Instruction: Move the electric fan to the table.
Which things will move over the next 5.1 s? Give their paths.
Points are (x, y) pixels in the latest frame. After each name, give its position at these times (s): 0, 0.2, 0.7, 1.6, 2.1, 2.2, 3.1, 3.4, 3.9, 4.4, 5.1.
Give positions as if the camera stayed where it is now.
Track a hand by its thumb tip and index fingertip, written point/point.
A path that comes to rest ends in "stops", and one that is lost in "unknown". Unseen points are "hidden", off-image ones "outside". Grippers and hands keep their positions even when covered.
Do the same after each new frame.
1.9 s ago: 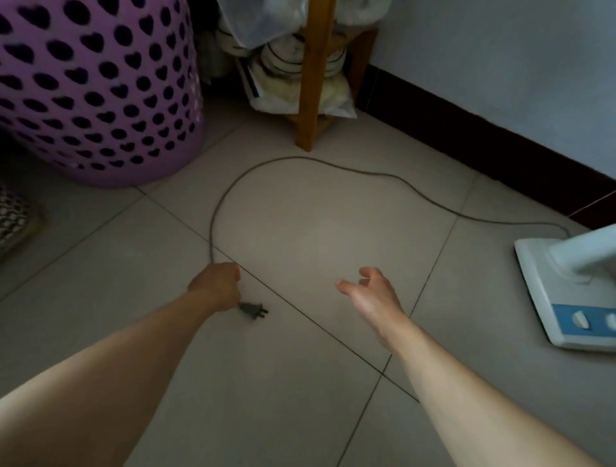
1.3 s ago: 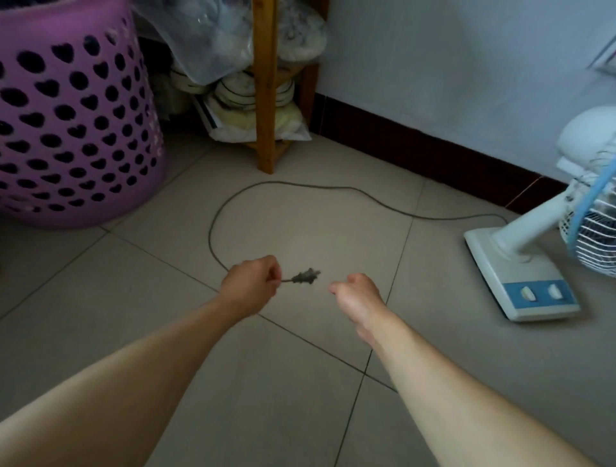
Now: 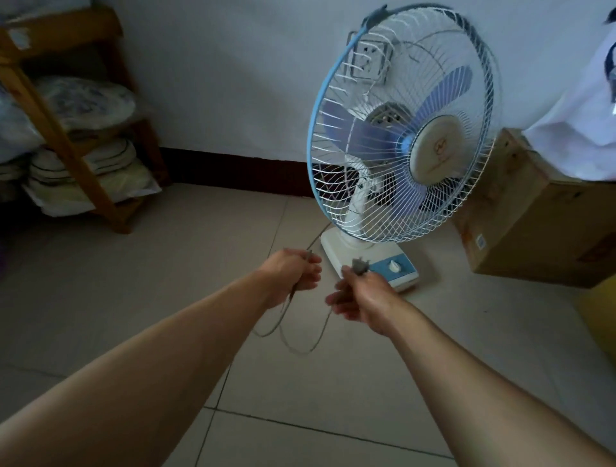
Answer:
white and blue electric table fan: (380, 164) (380, 164) (373, 168) (352, 185) (351, 190) (352, 188) (353, 188) (360, 175) (379, 92) outside hidden
gray power cord with plug: (359, 267) (355, 256) (337, 240) (314, 252) (314, 247) (315, 249) (311, 265) (312, 264) (310, 208) outside hidden
left hand: (312, 268)/(321, 260) (339, 256)/(351, 268) (329, 261)/(336, 262) (324, 266)/(318, 257) (333, 257)/(322, 265) (339, 258)/(324, 269) (336, 270)/(314, 281) (341, 268)/(323, 278) (349, 215)/(328, 226) outside/(317, 58) unknown
right hand: (344, 267)/(337, 285) (333, 260)/(330, 273) (389, 260)/(390, 272) (363, 264)/(394, 270) (363, 253)/(392, 267) (362, 253)/(391, 268) (363, 271)/(388, 273) (367, 270)/(389, 275) (381, 217)/(401, 227) outside/(457, 58) unknown

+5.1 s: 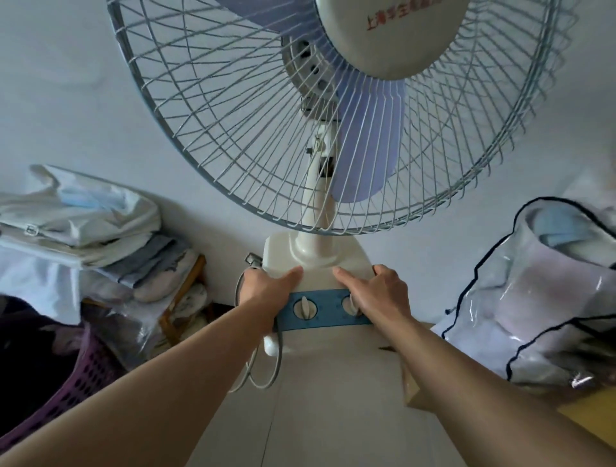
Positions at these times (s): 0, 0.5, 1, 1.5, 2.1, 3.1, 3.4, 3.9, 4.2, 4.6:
white and blue electric table fan: (325, 130) outside hidden hidden hidden hidden hidden hidden hidden hidden
gray power cord with plug: (254, 261) (184, 238) outside hidden hidden hidden hidden hidden hidden hidden
left hand: (301, 265)/(277, 277) (249, 228)/(221, 251) (51, 317)/(29, 368) unknown
right hand: (336, 266)/(359, 275) (296, 226)/(327, 239) (144, 280)/(217, 272) unknown

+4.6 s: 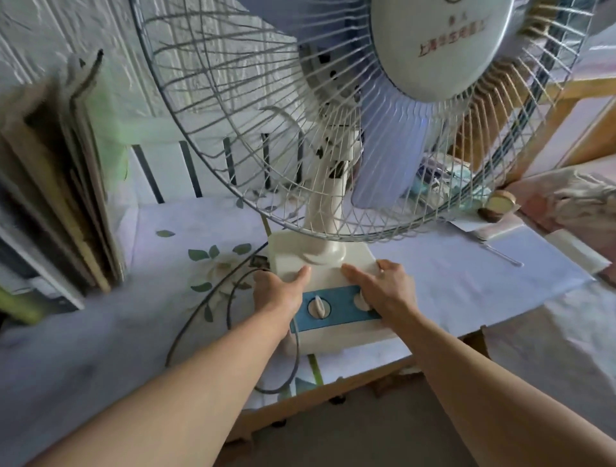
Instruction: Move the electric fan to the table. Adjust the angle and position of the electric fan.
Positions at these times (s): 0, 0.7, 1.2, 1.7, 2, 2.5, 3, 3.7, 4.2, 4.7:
white and blue electric table fan: (343, 135) (328, 144) (339, 160) (349, 161) (356, 137) (356, 137) (356, 137) (356, 137) (356, 137) (368, 141)
gray power cord with plug: (260, 262) (262, 265) (264, 266) (268, 266) (271, 273) (260, 283) (253, 280) (258, 274) stops
left hand: (306, 262)/(273, 277) (309, 264)/(276, 284) (319, 271)/(275, 287) (318, 274)/(288, 292) (281, 297)/(280, 301) (183, 309)/(204, 302) (152, 346)/(156, 324) (232, 264)/(232, 238) (299, 207)/(303, 185) (334, 204)/(341, 178)
right hand: (345, 265)/(362, 276) (347, 264)/(376, 280) (350, 269)/(381, 283) (357, 266)/(380, 274) (360, 277)/(393, 266) (326, 313)/(359, 288) (264, 323)/(317, 295) (279, 318)/(322, 279) (309, 320)/(317, 274) (330, 317)/(336, 276)

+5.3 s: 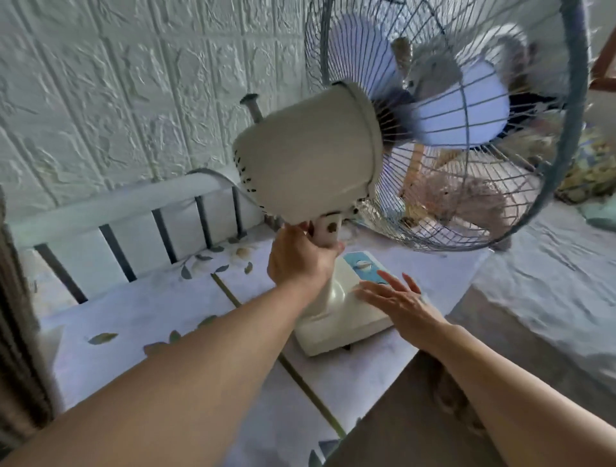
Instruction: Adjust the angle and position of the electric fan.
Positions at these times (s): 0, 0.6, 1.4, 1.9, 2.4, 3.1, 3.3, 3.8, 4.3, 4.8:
white and blue electric table fan: (361, 178) (358, 179) (361, 179) (376, 163) (371, 147) (388, 139) (393, 141) (404, 155) (406, 155) (410, 157)
left hand: (346, 239)/(314, 232) (341, 263)/(325, 239) (373, 262)/(340, 251) (315, 249)/(293, 221) (291, 215)/(292, 185) (325, 217)/(331, 196) (348, 224)/(351, 211) (371, 220)/(366, 227) (362, 217)/(361, 211) (375, 226)/(377, 219)
right hand: (396, 303)/(353, 284) (368, 322)/(348, 286) (399, 302)/(364, 267) (376, 258)/(409, 214) (325, 146)/(408, 164) (371, 146)/(421, 143) (384, 150)/(429, 136) (390, 155)/(433, 129) (397, 158)/(434, 141) (404, 169)/(442, 145)

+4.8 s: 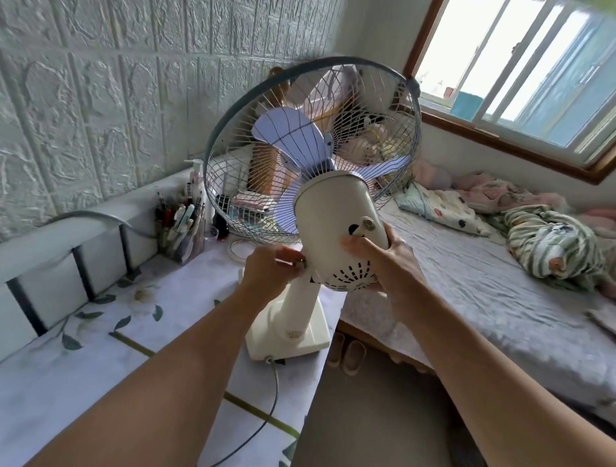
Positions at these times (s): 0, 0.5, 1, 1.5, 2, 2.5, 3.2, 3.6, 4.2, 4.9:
white and blue electric table fan: (327, 214) (328, 215) (325, 214) (326, 213) (321, 212) (318, 213) stops
left hand: (304, 266)/(304, 260) (299, 256)/(292, 255) (298, 249)/(297, 276) (301, 271)/(299, 275) (303, 268)/(308, 274) (303, 262)/(304, 273) (306, 265)/(307, 274) (300, 269)/(297, 262) (296, 262)/(295, 262) (297, 269)/(293, 266)
right hand: (341, 242)/(356, 216) (347, 243)/(352, 221) (341, 246)/(349, 223) (344, 243)/(349, 223) (337, 222)/(346, 217) (328, 209)/(345, 214) (324, 202)/(334, 220) stops

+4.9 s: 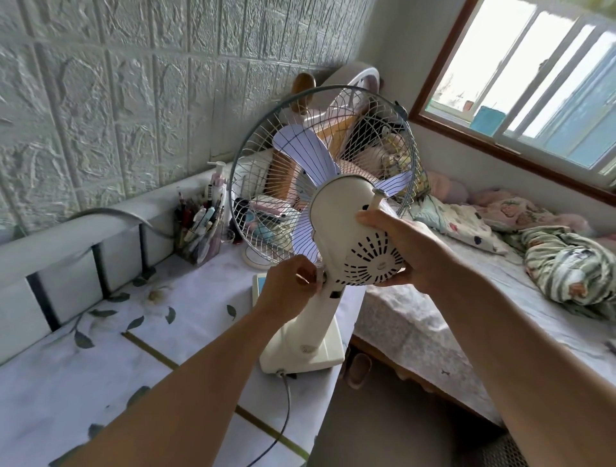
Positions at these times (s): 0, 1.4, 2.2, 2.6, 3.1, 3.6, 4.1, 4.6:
white and blue electric table fan: (339, 226) (336, 225) (341, 225) (341, 225) (312, 222) (312, 223) (307, 224) (303, 219)
left hand: (318, 282)/(314, 278) (310, 284)/(301, 244) (334, 302)/(311, 261) (350, 308)/(310, 288) (337, 299)/(307, 296) (323, 307)/(300, 292) (295, 314)/(275, 292) (284, 314)/(249, 301)
right hand: (352, 219)/(358, 233) (354, 204)/(358, 229) (398, 256)/(400, 264) (366, 290)/(366, 277) (324, 314)/(324, 294) (316, 328)/(318, 317) (296, 340)/(316, 330) (312, 308)/(317, 304)

